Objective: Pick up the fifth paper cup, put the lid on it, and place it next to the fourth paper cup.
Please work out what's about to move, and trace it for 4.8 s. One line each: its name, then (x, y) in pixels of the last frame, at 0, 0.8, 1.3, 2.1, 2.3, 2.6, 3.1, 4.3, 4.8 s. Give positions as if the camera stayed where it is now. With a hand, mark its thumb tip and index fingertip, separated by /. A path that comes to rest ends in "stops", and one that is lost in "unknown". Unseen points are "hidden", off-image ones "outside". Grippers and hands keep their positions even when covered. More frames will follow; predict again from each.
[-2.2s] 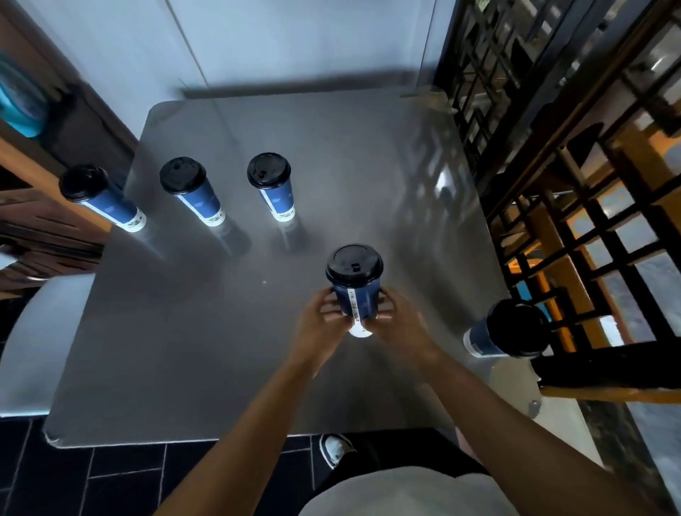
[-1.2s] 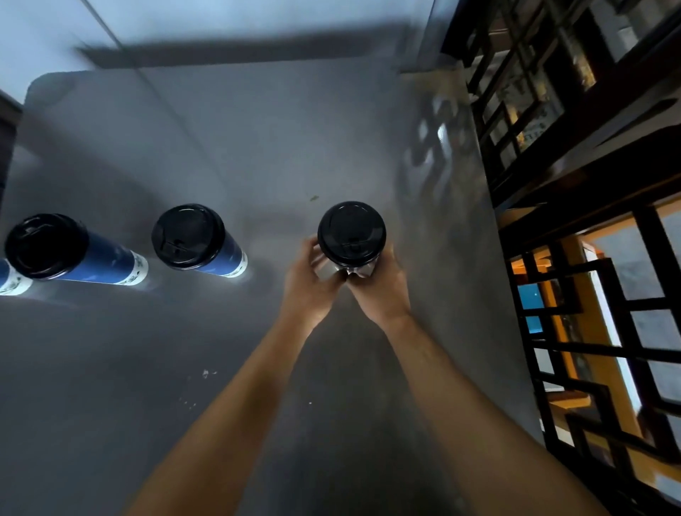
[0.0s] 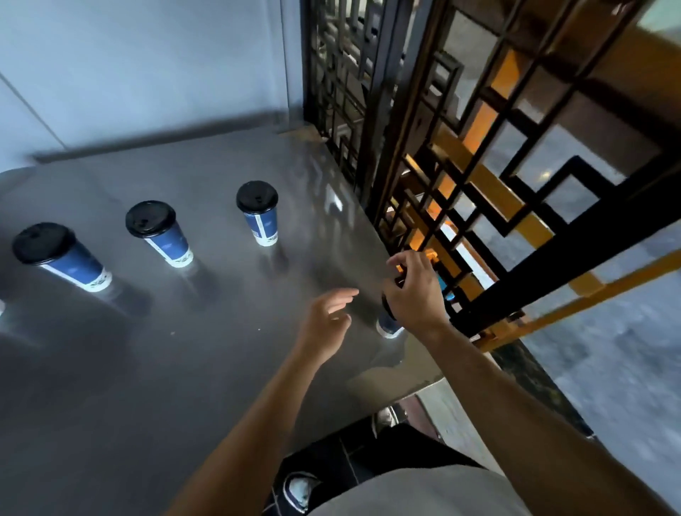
blue paper cup with black lid: (393, 311) (385, 314) (376, 337) (369, 345) (370, 347) (369, 357) (369, 342) (361, 360) (362, 358)
left hand: (338, 323)/(357, 295) (401, 333)/(403, 288) (379, 312)/(384, 321) (379, 309)/(386, 333) (386, 312)/(387, 332) (405, 338)/(355, 315) (404, 362)/(377, 325) (392, 369)/(373, 344) (401, 369)/(381, 351)
right hand: (391, 277)/(389, 263) (422, 324)/(410, 295) (391, 300)/(384, 317) (386, 308)/(382, 325) (383, 309)/(380, 327) (387, 317)/(377, 314) (381, 326)/(374, 301) (371, 376)/(352, 347) (375, 379)/(352, 353)

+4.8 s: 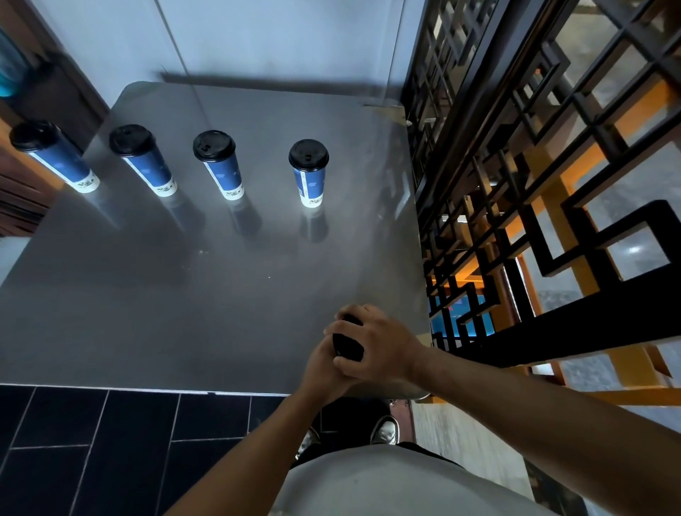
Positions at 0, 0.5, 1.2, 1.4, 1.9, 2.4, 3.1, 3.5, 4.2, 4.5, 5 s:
blue paper cup with black lid: (349, 343) (367, 341) (371, 349) (359, 324) (364, 320) (364, 319) (356, 308) (362, 311) (363, 304) (363, 310) (357, 304)
left hand: (370, 364)/(361, 340) (383, 368)/(366, 326) (390, 341)/(375, 329) (368, 298)/(350, 288) (345, 293)/(352, 300) (346, 291)/(353, 300) (345, 283)/(353, 302) (343, 281)/(352, 303) (339, 287)/(357, 308) (335, 295)/(346, 305) (340, 291)/(355, 302)
right hand: (336, 359)/(327, 327) (368, 307)/(355, 303) (385, 282)/(364, 294) (378, 284)/(370, 283) (371, 296)/(353, 304) (372, 292)/(352, 304) (370, 287)/(352, 295) (372, 288)/(356, 300) (382, 285)/(367, 292) (377, 280)/(363, 292) (382, 287)/(368, 295)

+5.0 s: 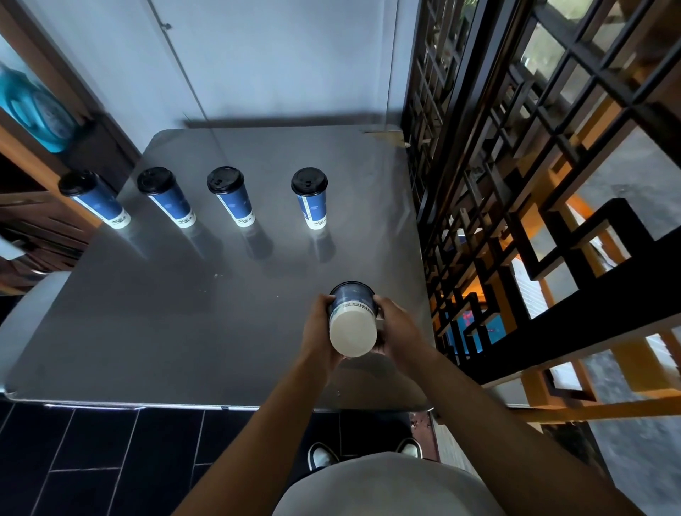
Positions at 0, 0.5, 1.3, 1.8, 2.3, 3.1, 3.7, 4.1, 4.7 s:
left hand: (335, 303)/(349, 313) (344, 299)/(361, 316) (331, 297)/(351, 306) (351, 291)/(356, 306) (334, 292)/(350, 297) (335, 301)/(358, 308) (340, 294)/(355, 306) (337, 291)/(355, 302) (334, 326)/(336, 293)
right hand: (375, 297)/(364, 307) (380, 294)/(366, 305) (374, 291)/(364, 300) (369, 288)/(364, 308) (374, 292)/(362, 301) (370, 288)/(356, 299) (370, 281)/(362, 282) (369, 280)/(364, 278) (336, 336)/(350, 301)

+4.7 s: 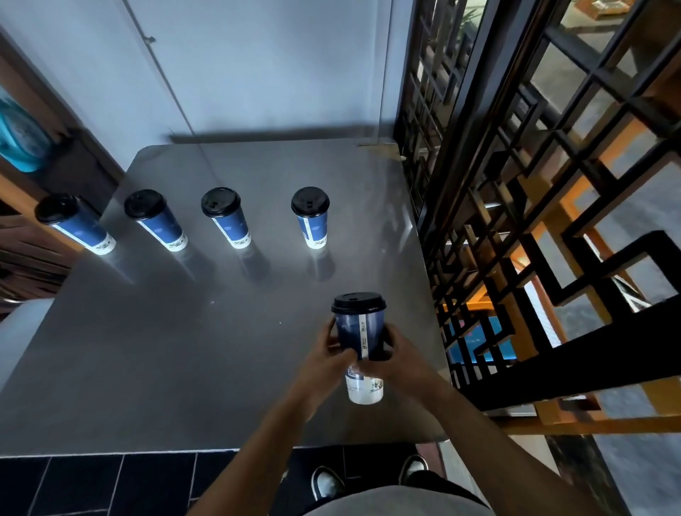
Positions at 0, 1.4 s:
blue paper cup with black lid: (361, 345) (392, 213)
left hand: (350, 361)/(349, 323) (383, 228)/(377, 215)
right hand: (353, 372)/(364, 331) (389, 231)/(394, 211)

